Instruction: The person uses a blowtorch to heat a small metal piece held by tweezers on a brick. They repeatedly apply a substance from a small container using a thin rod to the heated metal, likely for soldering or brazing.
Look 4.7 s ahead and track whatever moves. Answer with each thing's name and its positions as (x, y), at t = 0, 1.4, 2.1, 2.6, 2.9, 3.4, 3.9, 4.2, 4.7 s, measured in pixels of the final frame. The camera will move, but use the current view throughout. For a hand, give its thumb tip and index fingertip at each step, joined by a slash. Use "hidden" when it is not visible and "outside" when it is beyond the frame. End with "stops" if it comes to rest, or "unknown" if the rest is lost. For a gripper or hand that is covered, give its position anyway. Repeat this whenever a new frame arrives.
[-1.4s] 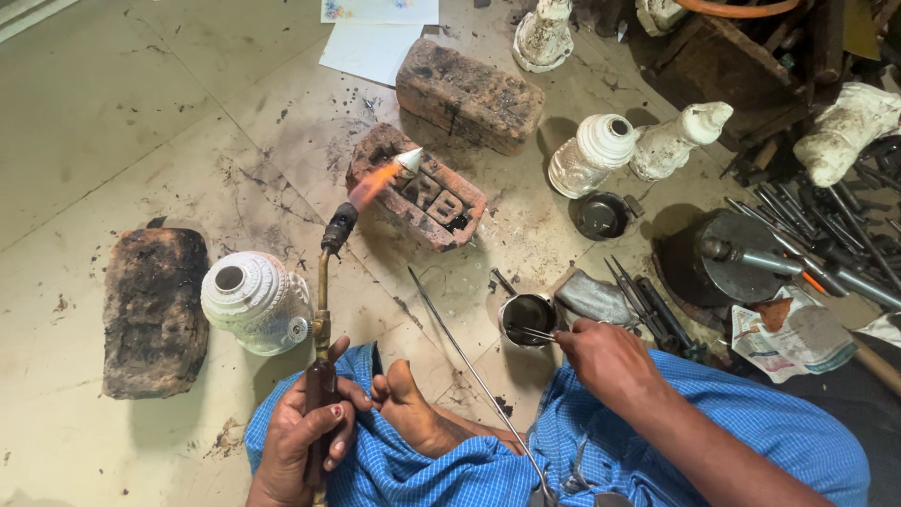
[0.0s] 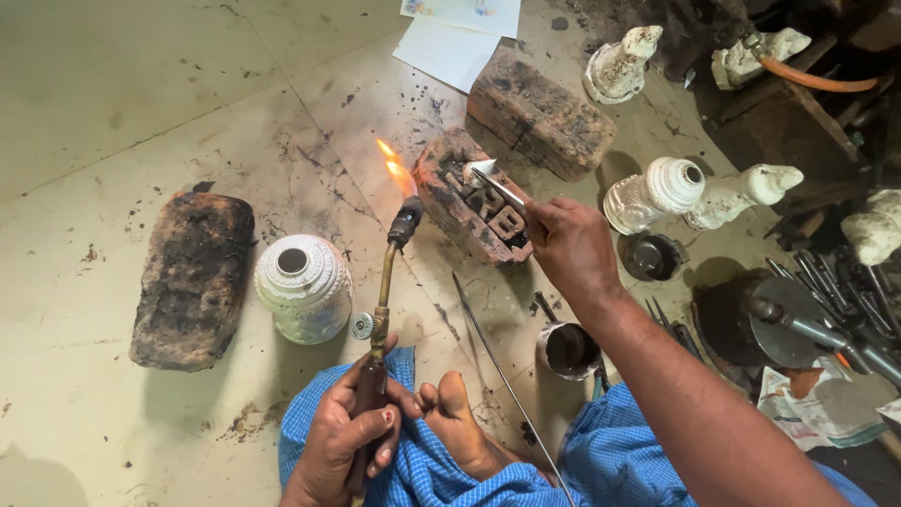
brass blowtorch with wooden handle: (379, 335) (380, 333) (379, 333) (379, 332) (378, 332) (379, 331) (379, 330) (379, 328) (392, 312)
left hand: (389, 410)/(394, 341) (391, 411)/(392, 342) (390, 411)/(391, 342) (389, 409)/(389, 341) (388, 410)/(388, 341) (389, 410)/(389, 340) (391, 407)/(389, 336) (389, 407)/(389, 336) (400, 390)/(400, 319)
right hand: (530, 221)/(525, 208) (526, 216)/(523, 212) (528, 214)/(525, 215) (527, 218)/(526, 213) (532, 220)/(528, 219) (531, 209)/(531, 206) (532, 215)/(522, 201) (532, 215)/(526, 200) (544, 198)/(530, 198)

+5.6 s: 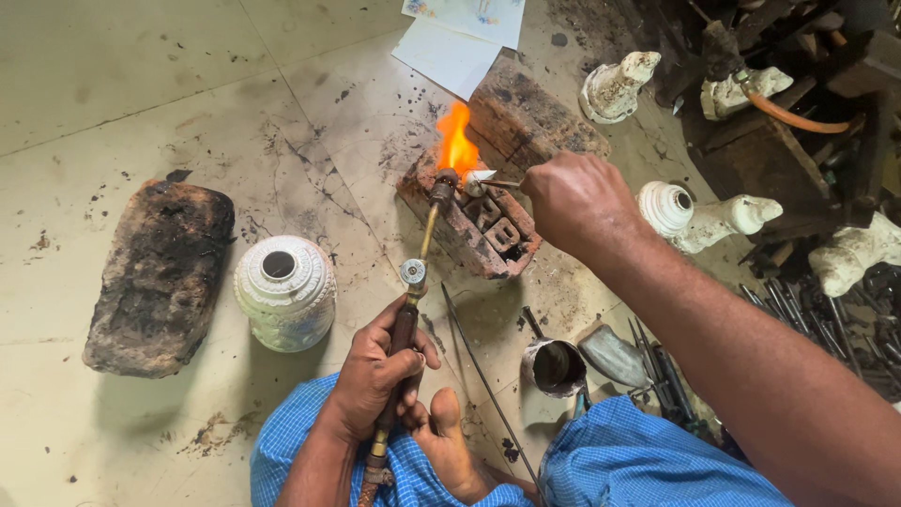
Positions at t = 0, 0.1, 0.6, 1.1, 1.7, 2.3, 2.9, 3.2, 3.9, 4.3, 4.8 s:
brass blowtorch with wooden handle: (410, 303) (411, 303) (413, 303) (412, 302) (409, 299) (408, 297) (386, 294) (376, 292) (383, 322) stops
long steel tweezers: (508, 184) (509, 185) (505, 183) (506, 183) (505, 192) (549, 201) (642, 348) (664, 369) (618, 395) (702, 424) outside
small steel cup: (555, 368) (555, 368) (555, 368) (555, 368) (555, 368) (555, 368) (555, 368) (555, 368) (553, 367) (587, 429) outside
left hand: (417, 360)/(418, 292) (417, 358)/(418, 291) (417, 360)/(422, 292) (418, 361)/(420, 294) (414, 360)/(423, 291) (412, 358)/(421, 291) (398, 349)/(395, 292) (372, 343)/(321, 283) (529, 376)/(556, 322) (574, 477)/(587, 376) outside/(509, 462)
right hand: (549, 191)/(530, 196) (549, 191)/(530, 194) (542, 193)/(524, 196) (549, 198)/(527, 200) (558, 215)/(523, 203) (573, 226)/(563, 215) (660, 378)/(665, 358) (679, 401)/(676, 382) (640, 420)/(640, 404) (745, 472)/(740, 453) outside

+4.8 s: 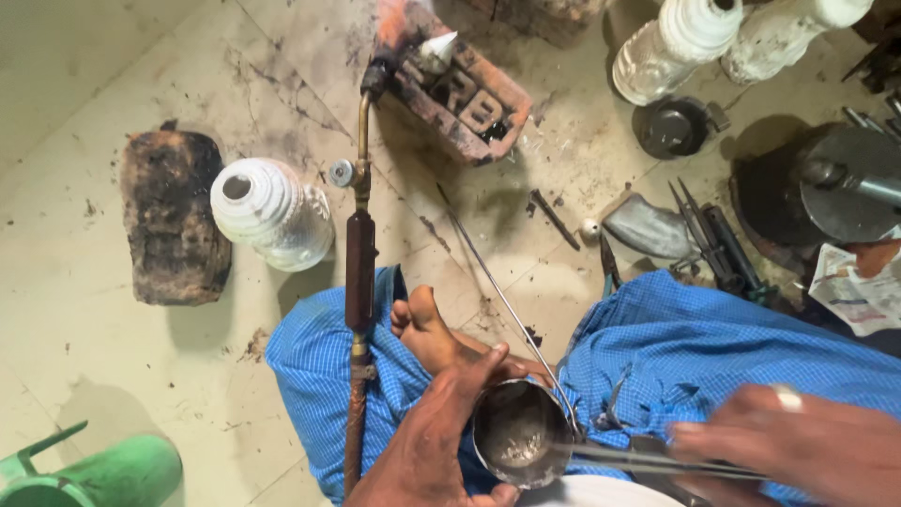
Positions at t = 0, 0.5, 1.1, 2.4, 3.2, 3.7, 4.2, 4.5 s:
long steel tweezers: (655, 461) (609, 452) (620, 449) (628, 457) (630, 451) (630, 448) (616, 451) (618, 443)
right hand: (749, 453)/(692, 410) (590, 471)/(572, 440) (604, 477)/(589, 445) (620, 491)/(590, 459) (627, 484)/(597, 451) (624, 479)/(595, 449) (623, 484)/(579, 455) (631, 484)/(583, 449)

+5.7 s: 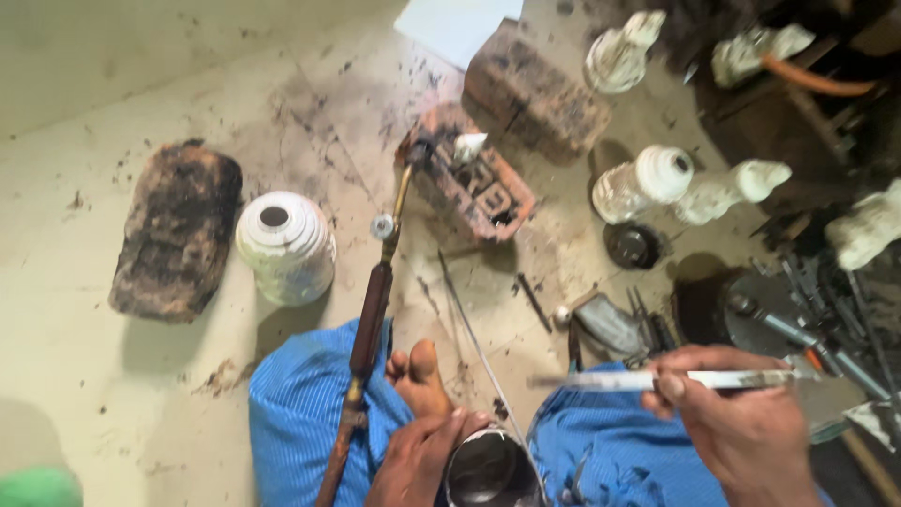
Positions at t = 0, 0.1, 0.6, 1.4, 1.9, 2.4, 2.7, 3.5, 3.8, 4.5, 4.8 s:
long steel tweezers: (669, 379) (668, 323) (582, 162) (542, 144) (542, 144) (540, 146) (535, 147) (532, 154) stops
small steel cup: (493, 472) (498, 457) (560, 312) (563, 321) (565, 320) (566, 321) (568, 322) (568, 325) (566, 327) (537, 320) (537, 320)
left hand: (474, 463)/(473, 403) (480, 448)/(483, 394) (550, 337)/(553, 267) (544, 336)/(555, 283) (546, 333)/(555, 282) (543, 336)/(554, 283) (549, 334)/(554, 282) (552, 338)/(558, 284) (547, 346)/(562, 282) (397, 308)/(379, 272) (387, 319)/(357, 268)
right hand: (670, 379)/(669, 366) (669, 322)/(669, 311) (575, 154)/(573, 149) (538, 142)/(536, 135) (536, 140)/(535, 133) (532, 141)/(532, 136) (527, 143)/(528, 136) (525, 151)/(527, 141) (523, 153)/(524, 143) (524, 153)/(525, 145) (534, 151)/(534, 144)

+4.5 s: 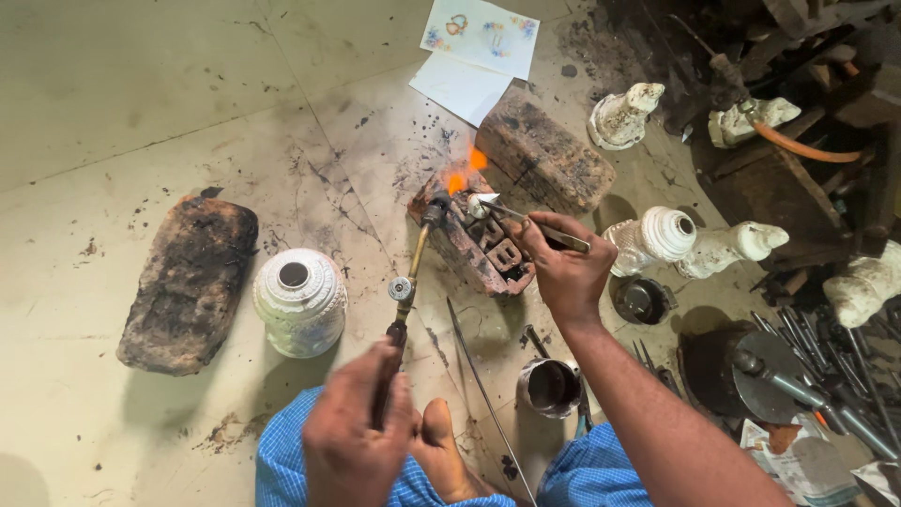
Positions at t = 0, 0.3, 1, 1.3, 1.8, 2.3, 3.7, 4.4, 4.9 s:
long steel tweezers: (536, 225) (539, 224) (598, 226) (559, 357) (541, 380) (540, 382) (552, 225) (538, 216) (540, 217)
left hand: (404, 380)/(387, 343) (391, 386)/(361, 331) (400, 392)/(389, 334) stops
right hand: (530, 222)/(530, 213) (539, 219)/(538, 210) (601, 219)/(603, 216) (537, 354)/(534, 338) (534, 390)/(534, 372) (539, 389)/(538, 372) (547, 228)/(549, 215) (532, 214)/(536, 208) (534, 216)/(537, 206)

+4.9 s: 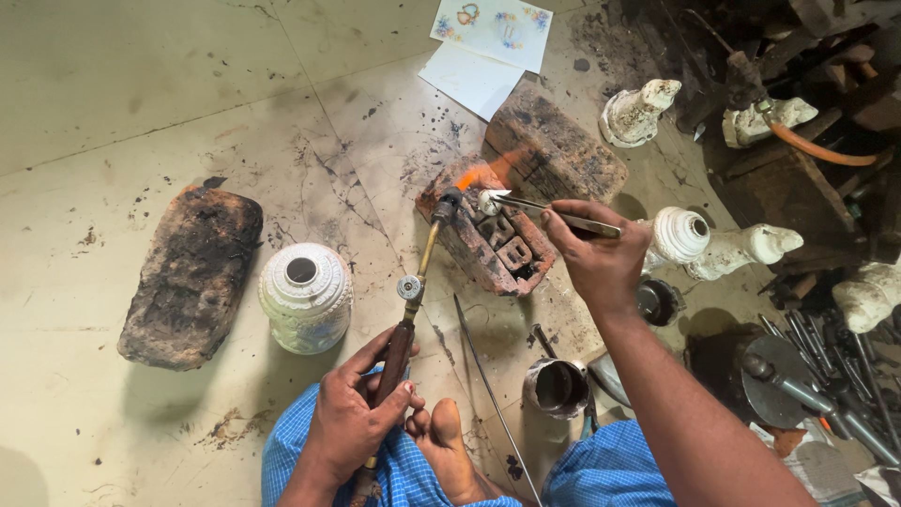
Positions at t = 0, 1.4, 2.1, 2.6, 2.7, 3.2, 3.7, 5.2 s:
long steel tweezers: (558, 214) (607, 412) (612, 410) (608, 411) (607, 411) (639, 421) (613, 282) (616, 313)
left hand: (408, 386)/(400, 325) (401, 385)/(390, 328) (400, 384)/(389, 327) (396, 383)/(388, 327) (396, 383)/(388, 327) (399, 383)/(388, 326) (404, 385)/(392, 324) (430, 375)/(400, 342)
right hand: (552, 213)/(555, 203) (597, 414)/(603, 400) (603, 415)/(604, 396) (597, 412)/(602, 398) (598, 414)/(601, 397) (625, 426)/(624, 407) (607, 288)/(609, 274) (536, 290)/(544, 272)

